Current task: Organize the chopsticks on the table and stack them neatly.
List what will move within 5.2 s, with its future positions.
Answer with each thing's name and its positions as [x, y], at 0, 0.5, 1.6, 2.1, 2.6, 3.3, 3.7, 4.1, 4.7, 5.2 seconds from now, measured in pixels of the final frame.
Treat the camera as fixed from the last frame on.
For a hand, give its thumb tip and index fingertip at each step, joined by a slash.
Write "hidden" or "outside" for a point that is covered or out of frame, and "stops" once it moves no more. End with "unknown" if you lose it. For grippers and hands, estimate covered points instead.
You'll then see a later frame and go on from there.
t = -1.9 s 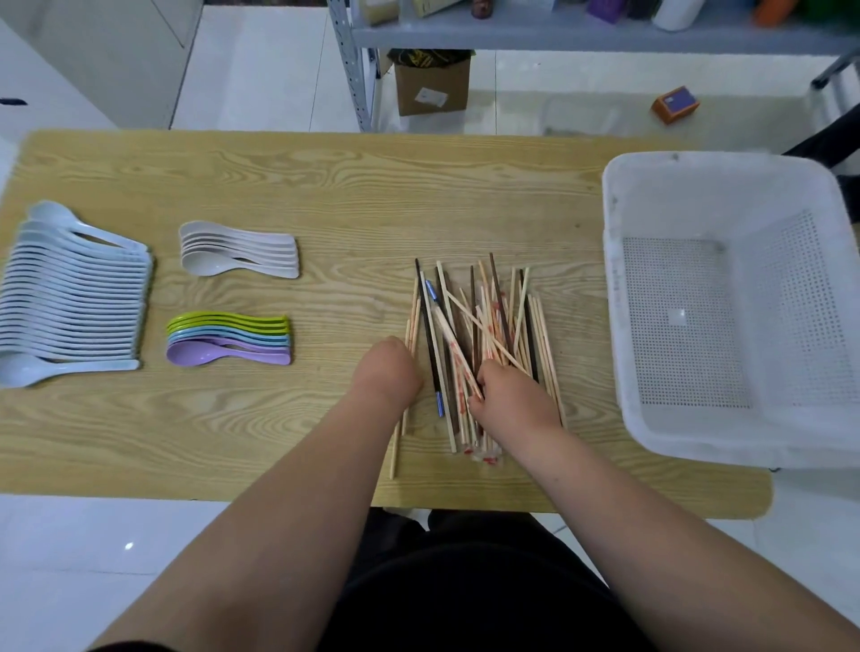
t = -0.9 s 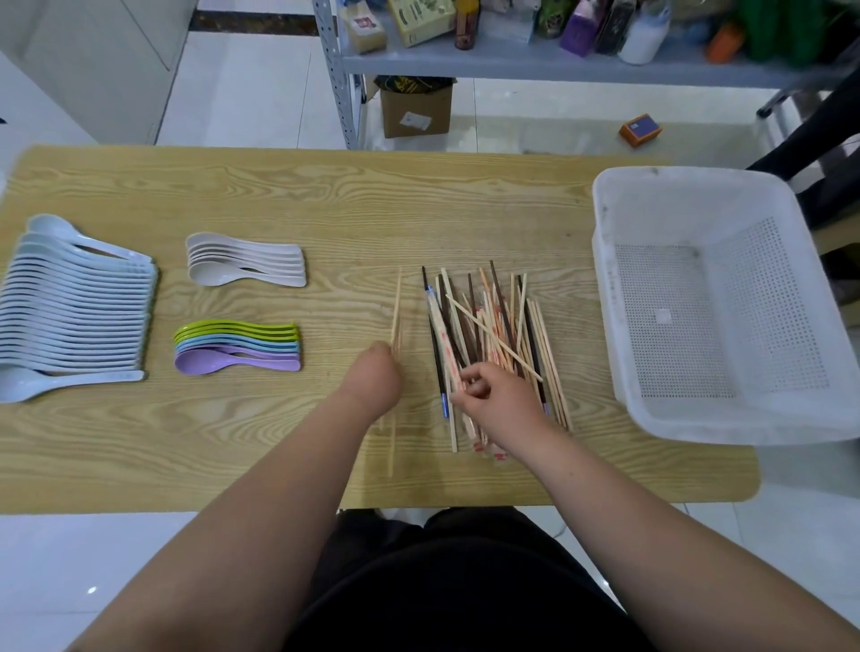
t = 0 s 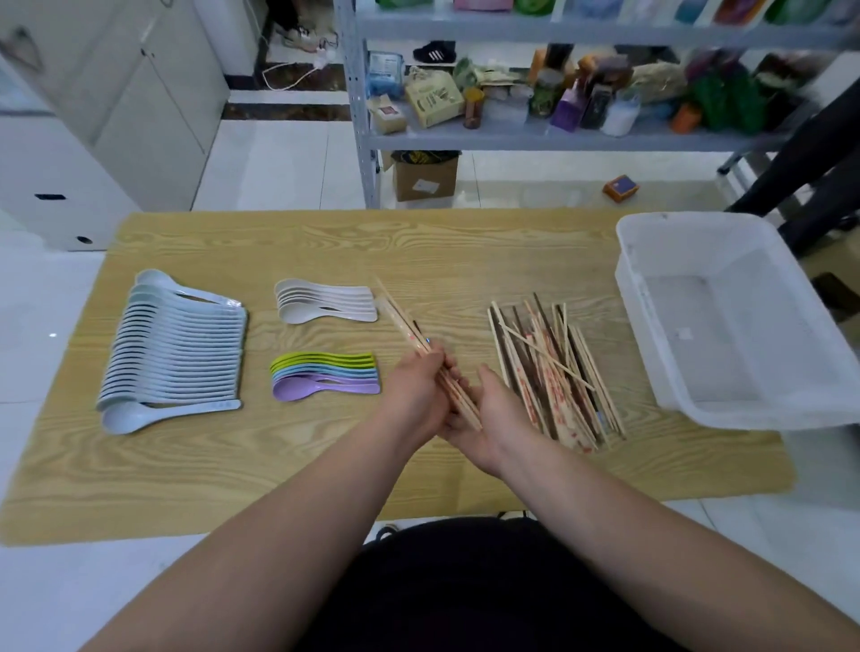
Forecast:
bundle of light wooden chopsticks: [433, 363] [430, 410] [412, 409] [480, 377] [487, 370] [503, 381] [509, 371] [506, 363] [480, 389] [486, 394]
black chopstick with blue end: [477, 372] [477, 372] [469, 410] [582, 366] [640, 369] stops
black chopstick with blue end: [454, 378] [454, 378] [452, 385] [573, 357] [567, 353] stops
left hand: [444, 354]/[443, 351] [439, 419]/[438, 422] [420, 403]/[423, 406] [495, 373]/[485, 377] [502, 375]/[487, 372] [522, 375]/[512, 379] [526, 359]/[522, 366] [510, 351]/[514, 356] [488, 371]/[490, 377] [498, 384]/[499, 387]
right hand: [475, 364]/[441, 378] [440, 325]/[439, 310] [470, 395]/[475, 393] [608, 376]/[603, 356] [555, 374]/[562, 364] [575, 373]/[581, 380] [577, 360]/[576, 371] [523, 368]/[515, 372] [553, 359]/[564, 357] [537, 355]/[555, 351]

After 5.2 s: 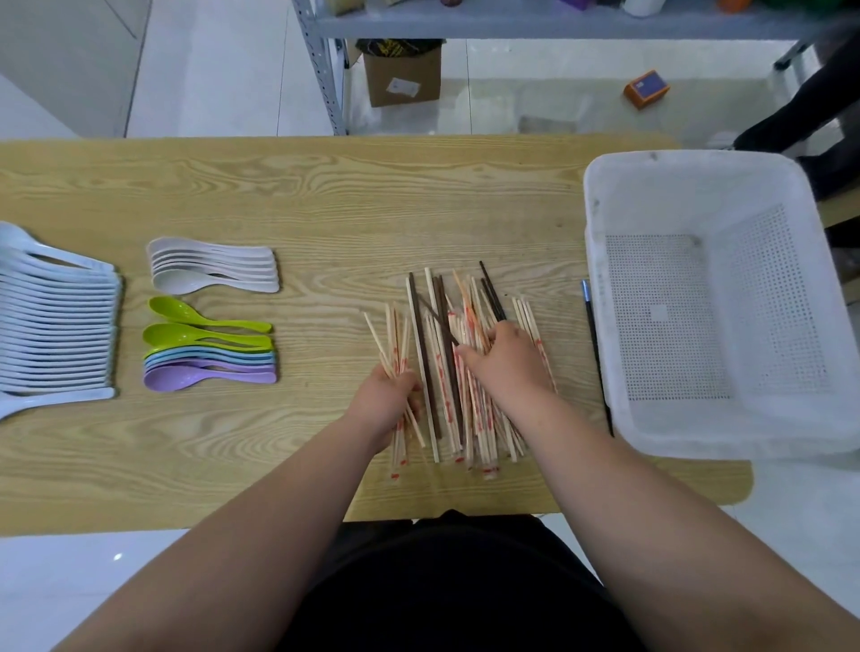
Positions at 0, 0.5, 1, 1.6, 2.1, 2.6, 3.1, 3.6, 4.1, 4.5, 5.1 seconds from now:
bundle of light wooden chopsticks: [398, 390] [393, 391] [394, 390] [385, 389] [410, 369] [344, 362] [318, 361] [339, 311] [368, 386] [379, 406] [374, 382]
left hand: [414, 378]/[415, 381] [411, 378]/[413, 380] [410, 377]/[412, 378] [402, 378]/[402, 380] [456, 378]/[446, 357] [367, 370]/[358, 362] [356, 346]/[356, 349] [367, 320]/[355, 321] [385, 408]/[381, 397] [399, 415]/[392, 403] [392, 362]/[382, 369]
right hand: [464, 343]/[491, 335] [459, 347]/[485, 333] [467, 357]/[485, 343] [512, 333]/[506, 336] [440, 309]/[439, 304] [406, 309]/[398, 327] [331, 377]/[340, 366] [399, 356]/[346, 379] [400, 285]/[447, 228] [420, 317]/[418, 297] [437, 383]/[407, 409]

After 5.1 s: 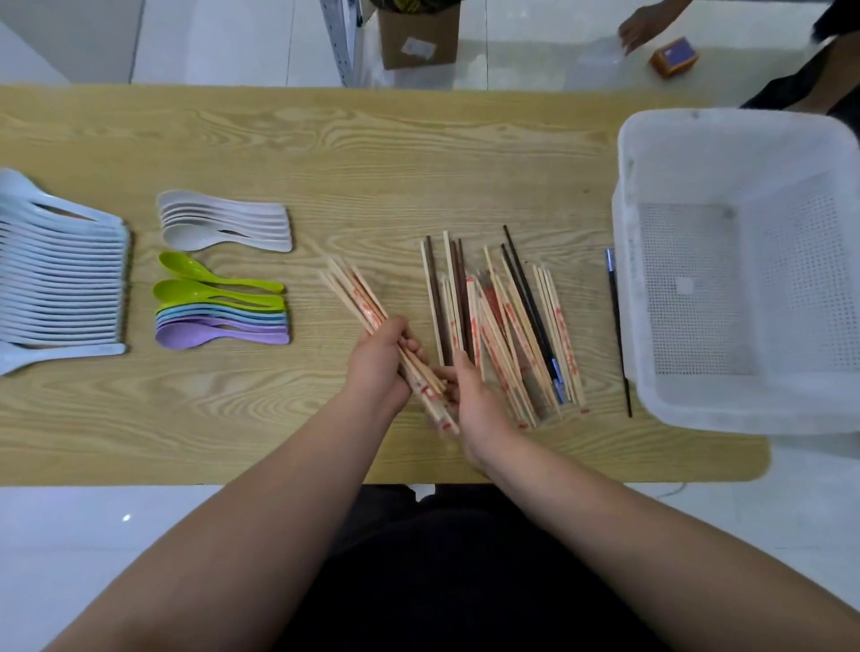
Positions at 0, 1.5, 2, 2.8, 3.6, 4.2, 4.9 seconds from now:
bundle of light wooden chopsticks: [391, 344] [390, 358] [380, 358] [381, 360] [408, 358] [413, 352] [419, 343]
left hand: [409, 325]/[400, 332] [415, 352]/[407, 347] [404, 351]/[400, 347] [408, 348]/[399, 340] [432, 352]/[418, 342] [447, 349]/[432, 329] [442, 339]/[433, 328]
right hand: [456, 347]/[423, 374] [464, 352]/[473, 340] [439, 356]/[442, 351] [407, 372]/[424, 359] [486, 359]/[494, 345] [454, 353]/[468, 342] [519, 341]/[522, 330]

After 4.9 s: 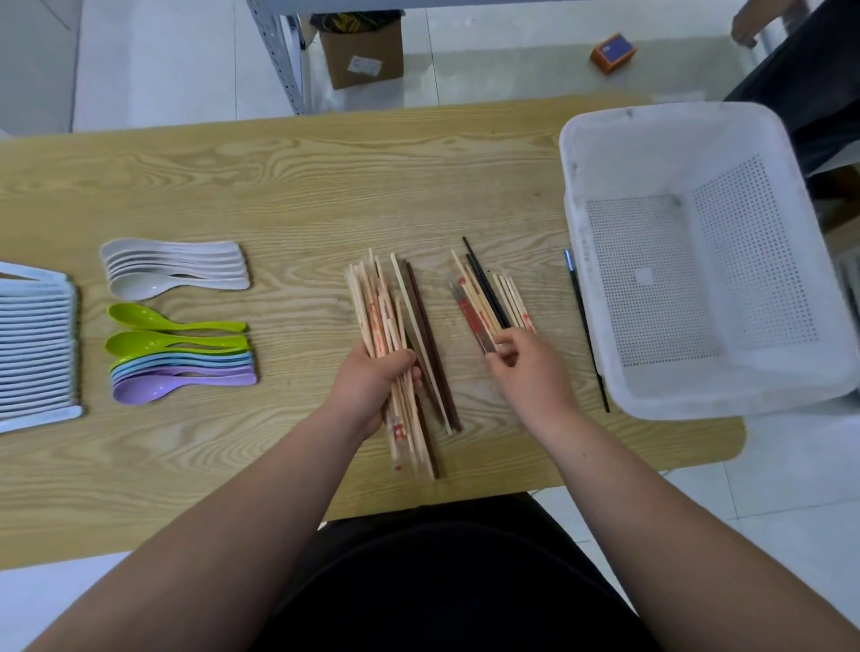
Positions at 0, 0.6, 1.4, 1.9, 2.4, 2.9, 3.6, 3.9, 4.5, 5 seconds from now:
bundle of light wooden chopsticks: [390, 366] [389, 371] [376, 380] [384, 368] [371, 368] [388, 372] [372, 378] [377, 378] [396, 370] [403, 377]
chopsticks in red wrapper: [484, 343] [484, 343] [484, 343] [484, 343] [484, 343] [484, 343] [463, 370] [462, 369] [417, 369] [421, 388]
left hand: [412, 359]/[402, 349] [411, 364]/[403, 352] [401, 375]/[389, 361] [413, 359]/[402, 342] [397, 353]/[380, 337] [412, 366]/[401, 352] [400, 373]/[382, 355] [406, 372]/[388, 354] [422, 368]/[410, 350] [427, 373]/[415, 356]
right hand: [488, 352]/[490, 340] [501, 360]/[496, 352] [467, 379]/[472, 361] [410, 391]/[417, 367] [413, 402]/[411, 381] [409, 369]/[411, 359] [476, 373]/[480, 359] [475, 384]/[478, 367] [415, 380]/[423, 367] [531, 354]/[539, 334]

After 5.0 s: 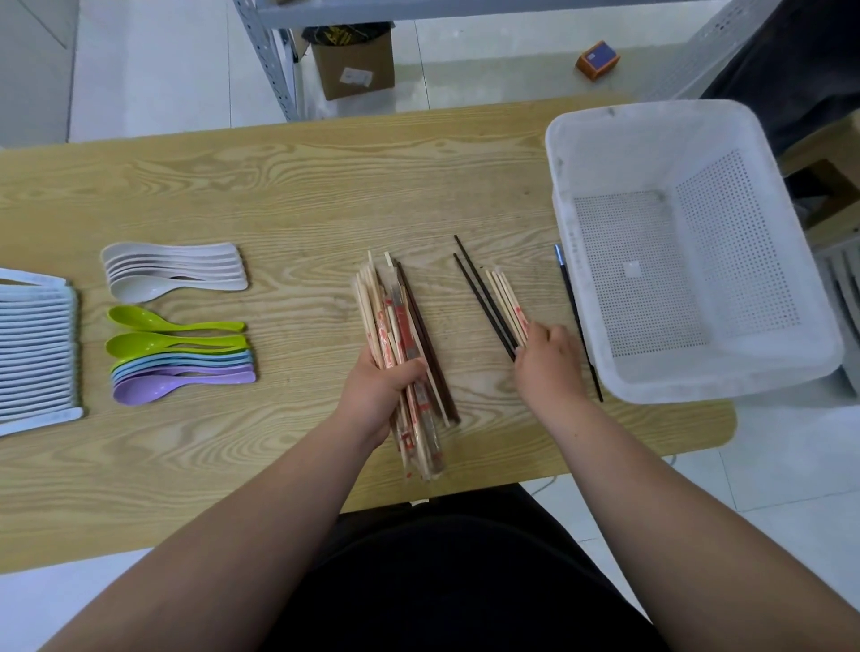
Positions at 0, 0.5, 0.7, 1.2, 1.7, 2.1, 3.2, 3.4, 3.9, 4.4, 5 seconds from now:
bundle of light wooden chopsticks: [400, 371] [386, 375] [385, 377] [377, 383] [365, 381] [334, 390] [355, 392] [366, 386] [361, 381] [350, 377] [323, 391]
black chopstick with blue end: [579, 323] [579, 323] [579, 323] [579, 323] [579, 323] [579, 323] [579, 323] [579, 318] [539, 317] [436, 332] [428, 364]
black chopstick with blue end: [494, 309] [494, 309] [494, 309] [494, 309] [494, 309] [494, 309] [494, 309] [494, 309] [494, 309] [420, 328] [413, 354]
black chopstick with blue end: [494, 324] [494, 324] [494, 324] [494, 324] [494, 324] [494, 324] [494, 324] [494, 324] [494, 324] [349, 337] [321, 375]
long brown and cream chopsticks: [429, 350] [429, 350] [429, 350] [429, 350] [429, 350] [429, 350] [429, 350] [429, 350] [429, 350] [404, 347] [404, 349]
chopsticks in red wrapper: [418, 376] [403, 378] [401, 381] [391, 390] [372, 389] [334, 400] hidden hidden hidden hidden hidden
left hand: [424, 366]/[411, 350] [411, 367]/[398, 356] [408, 368]/[394, 358] [400, 377]/[385, 362] [388, 375]/[376, 353] [362, 370]/[350, 361] [380, 375]/[361, 369] [391, 372]/[374, 363] [388, 372]/[370, 362] [377, 364]/[361, 354] [350, 375]/[337, 370]
right hand: [525, 347]/[533, 327] [499, 356]/[508, 353] [501, 357]/[508, 355] [492, 367]/[494, 362] [391, 372]/[403, 350] [357, 379]/[350, 374] [513, 348]/[553, 320] [525, 344]/[556, 320] [520, 358]/[525, 332] [396, 369]/[447, 327] [408, 373]/[433, 348]

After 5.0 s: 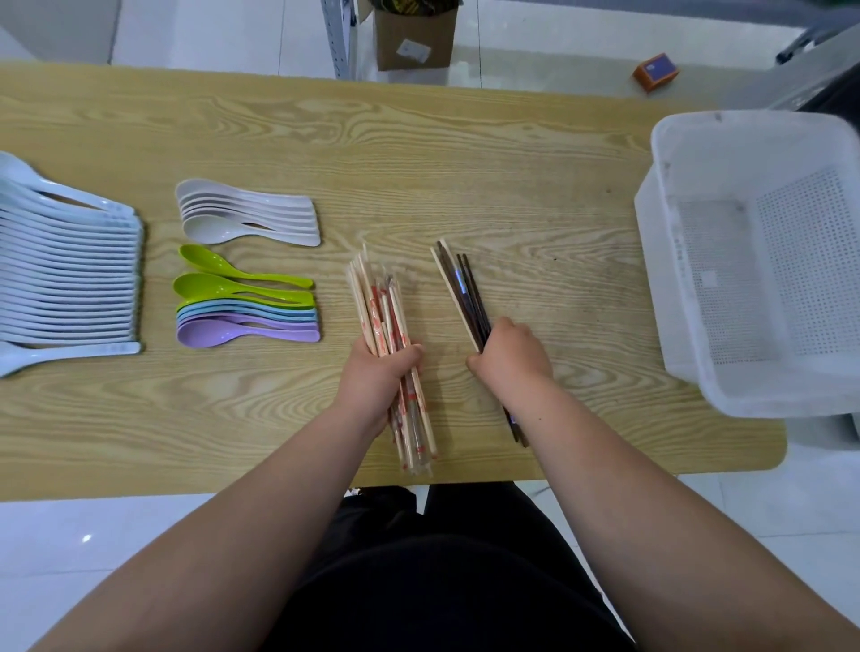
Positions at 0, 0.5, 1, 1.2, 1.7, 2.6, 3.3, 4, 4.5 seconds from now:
bundle of light wooden chopsticks: [391, 360] [380, 374] [403, 361] [413, 359] [427, 355] [504, 221] [518, 232] [484, 257] [481, 261]
black chopstick with blue end: [486, 350] [474, 350] [447, 367] [447, 349] [440, 360] [532, 233] [546, 217] [498, 249] [502, 260]
black chopstick with blue end: [489, 336] [479, 336] [448, 343] [443, 328] [437, 336] hidden hidden hidden hidden
black chopstick with blue end: [484, 336] [474, 339] [444, 346] [442, 332] [435, 338] hidden hidden hidden hidden
long brown and cream chopsticks: [476, 329] [466, 333] [435, 346] [436, 334] [436, 332] [543, 191] [549, 192] [494, 238] [484, 239]
left hand: [425, 348]/[404, 341] [411, 360]/[390, 351] [431, 344]/[419, 333] [438, 334]/[435, 324] [462, 333]/[460, 323] [521, 255]/[501, 229] [521, 320]/[498, 261] [499, 275]/[477, 265] [476, 274]/[463, 238]
right hand: [472, 354]/[497, 334] [483, 356]/[492, 340] [431, 351]/[427, 359] [436, 347]/[420, 349] [437, 362]/[445, 311] [471, 236]/[507, 177] [492, 225]/[501, 204] [499, 221]/[496, 207] [507, 256]/[502, 234]

